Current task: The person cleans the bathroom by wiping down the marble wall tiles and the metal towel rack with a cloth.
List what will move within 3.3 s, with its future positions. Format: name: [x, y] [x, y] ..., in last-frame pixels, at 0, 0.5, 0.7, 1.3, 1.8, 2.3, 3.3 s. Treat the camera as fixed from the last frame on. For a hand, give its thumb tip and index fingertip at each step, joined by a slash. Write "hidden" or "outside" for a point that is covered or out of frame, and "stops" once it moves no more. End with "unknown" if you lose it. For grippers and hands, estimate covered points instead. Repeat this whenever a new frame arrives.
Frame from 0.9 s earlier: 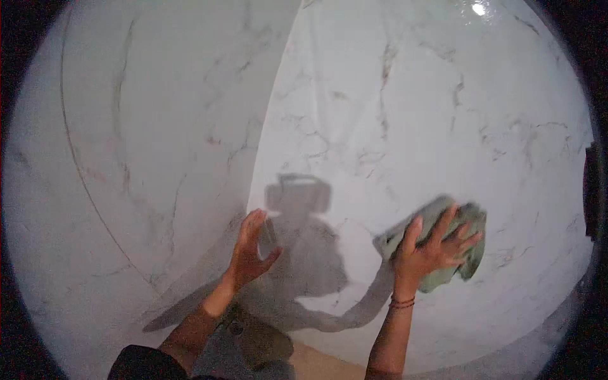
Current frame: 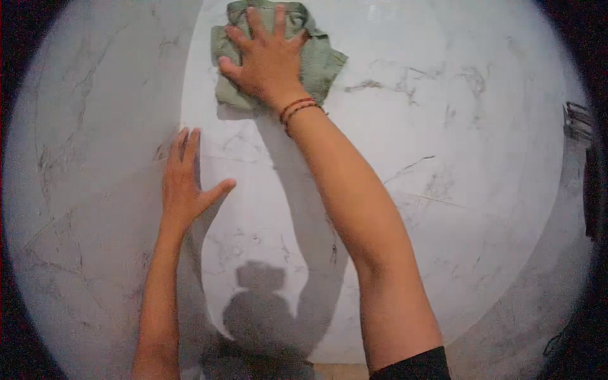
green cloth: [275, 57] [389, 99] [388, 128] [225, 98] [294, 127] [392, 238] [209, 217]
left hand: [227, 179]/[195, 130] [217, 183]/[186, 136] [225, 187]/[189, 137] [187, 95]/[171, 72] [206, 137]/[186, 101] [227, 101]/[215, 55] [227, 80]/[222, 44]
right hand: [222, 61]/[231, 28] [353, 79]/[375, 51] [355, 104]/[377, 75] [186, 95]/[191, 65] [246, 135]/[250, 95] [373, 214]/[407, 197] [180, 225]/[185, 202]

